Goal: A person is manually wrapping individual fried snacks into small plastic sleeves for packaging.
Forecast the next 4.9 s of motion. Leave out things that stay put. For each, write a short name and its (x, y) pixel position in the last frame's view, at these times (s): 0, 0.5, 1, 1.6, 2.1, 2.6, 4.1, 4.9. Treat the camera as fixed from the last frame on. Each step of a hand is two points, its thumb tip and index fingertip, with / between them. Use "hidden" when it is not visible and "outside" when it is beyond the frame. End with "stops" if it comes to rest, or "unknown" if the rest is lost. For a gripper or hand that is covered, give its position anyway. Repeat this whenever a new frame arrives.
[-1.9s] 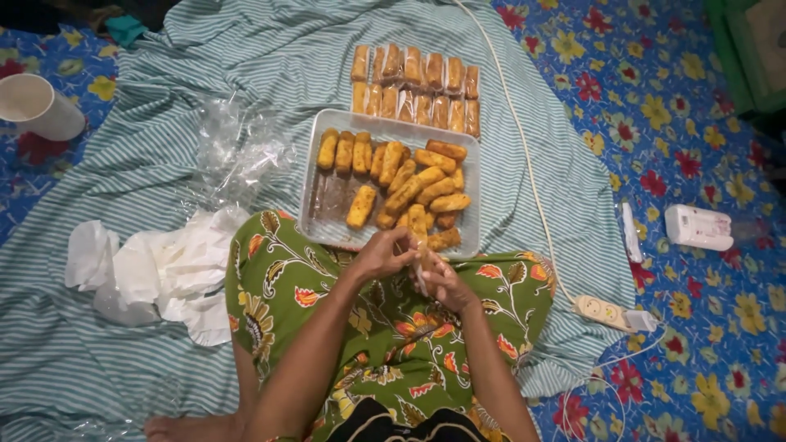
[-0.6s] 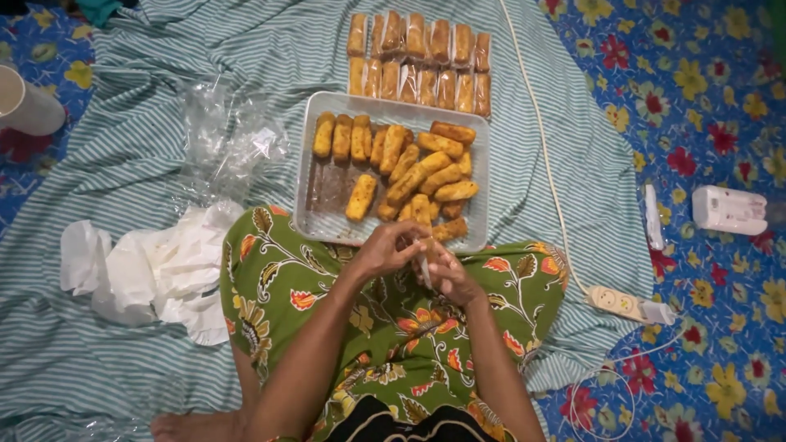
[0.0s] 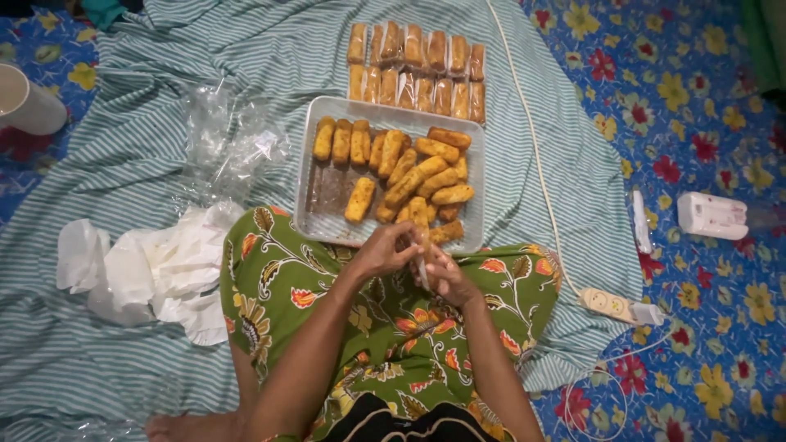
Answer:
fried snack in clear plastic sleeve: (425, 264) (424, 265) (430, 259) (434, 252) (439, 242) (438, 245) (419, 250) (414, 254)
left hand: (420, 254)/(418, 246) (419, 254)/(417, 246) (428, 243)/(422, 235) (425, 247)/(433, 230) (446, 216)/(451, 193) (459, 212)/(467, 179) (406, 225)/(412, 218) (390, 221)/(391, 211)
right hand: (422, 267)/(416, 241) (421, 265)/(416, 240) (437, 259)/(432, 234) (449, 248)/(436, 227) (449, 243)/(433, 232) (435, 264)/(440, 234) (409, 279)/(428, 233) (405, 288)/(418, 234)

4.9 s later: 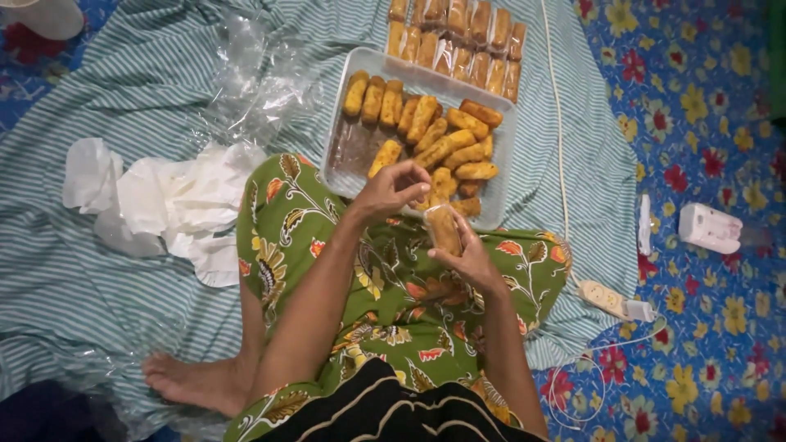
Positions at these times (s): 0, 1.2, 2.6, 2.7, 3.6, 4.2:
fried snack in clear plastic sleeve: (443, 230) (464, 201) (460, 201) (459, 207) (435, 226) (521, 105)
left hand: (430, 191)/(430, 181) (433, 193)/(431, 179) (439, 221)/(443, 201) (439, 219)/(442, 201) (430, 197)/(429, 194) (419, 164)/(415, 165)
right hand: (431, 262)/(449, 209) (464, 210)/(464, 192) (446, 221)/(455, 202) (445, 226)/(453, 207) (427, 246)/(426, 223) (508, 124)/(512, 127)

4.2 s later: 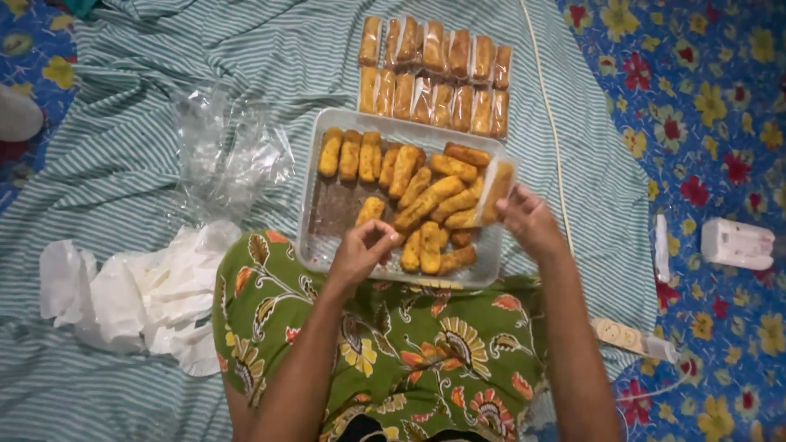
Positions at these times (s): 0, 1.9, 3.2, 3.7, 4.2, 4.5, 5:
fried snack in clear plastic sleeve: (495, 190) (499, 69) (481, 59) stops
left hand: (397, 236)/(393, 236) (252, 239)/(240, 223) (361, 222)/(358, 219) (177, 248)/(171, 241) (203, 266)/(194, 258) (201, 255)/(197, 247) (197, 253)/(195, 253)
right hand: (486, 198)/(492, 199) (488, 88)/(503, 56) (453, 254)/(465, 232) stops

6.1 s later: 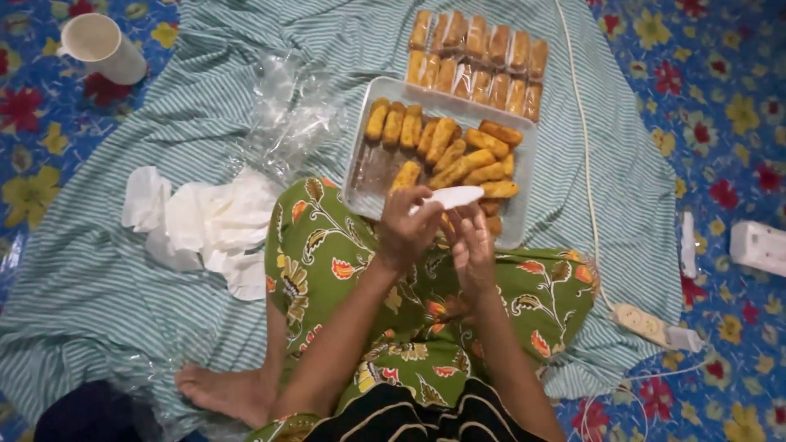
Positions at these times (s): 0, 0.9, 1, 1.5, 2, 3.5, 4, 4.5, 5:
white oval paper liner: (452, 198) (459, 204) (459, 209) (464, 225) (461, 212) (458, 214) (458, 210) (500, 235) (479, 232)
left hand: (438, 203)/(439, 209) (439, 214)/(419, 178) (439, 217)/(428, 184) (442, 218)/(441, 218) (434, 209)/(435, 209) (440, 210)/(434, 194) (437, 219)/(432, 202) (452, 226)/(448, 215) (442, 206)/(439, 190)
right hand: (462, 222)/(466, 193) (485, 217)/(479, 208) (481, 216)/(480, 208) (485, 222)/(497, 200) (472, 229)/(493, 205) (477, 217)/(483, 205) (496, 218)/(495, 205) (510, 236)/(505, 226) (484, 228)/(486, 219)

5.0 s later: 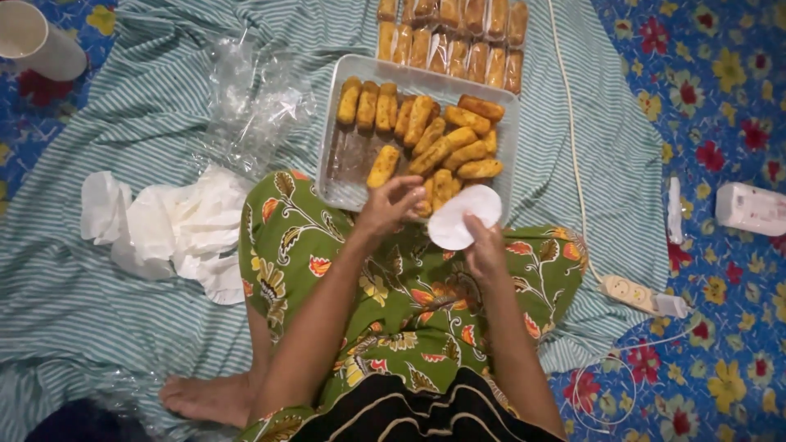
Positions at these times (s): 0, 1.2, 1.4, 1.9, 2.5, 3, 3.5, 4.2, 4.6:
white oval paper liner: (464, 217) (358, 153) (358, 153) (363, 153) (401, 172) (420, 177) (413, 189) (432, 201) (438, 202)
golden fried snack roll: (429, 158) (429, 158) (429, 158) (425, 166) (430, 181) (418, 198) (413, 195) (431, 200) (436, 198)
left hand: (424, 196)/(420, 178) (349, 150)/(346, 153) (350, 149)/(347, 152) (352, 154)/(349, 151) (385, 169)/(385, 156) (406, 182)/(412, 172) (414, 187)/(410, 169) (427, 195)/(426, 181) (431, 205)/(425, 186)
right hand: (469, 213)/(471, 203) (442, 157)/(450, 141) (439, 159)/(447, 144) (426, 169)/(434, 151) (442, 175)/(445, 153) (420, 190)/(428, 172) (425, 165)/(433, 151) (471, 176)/(429, 169) (468, 179)/(430, 171)

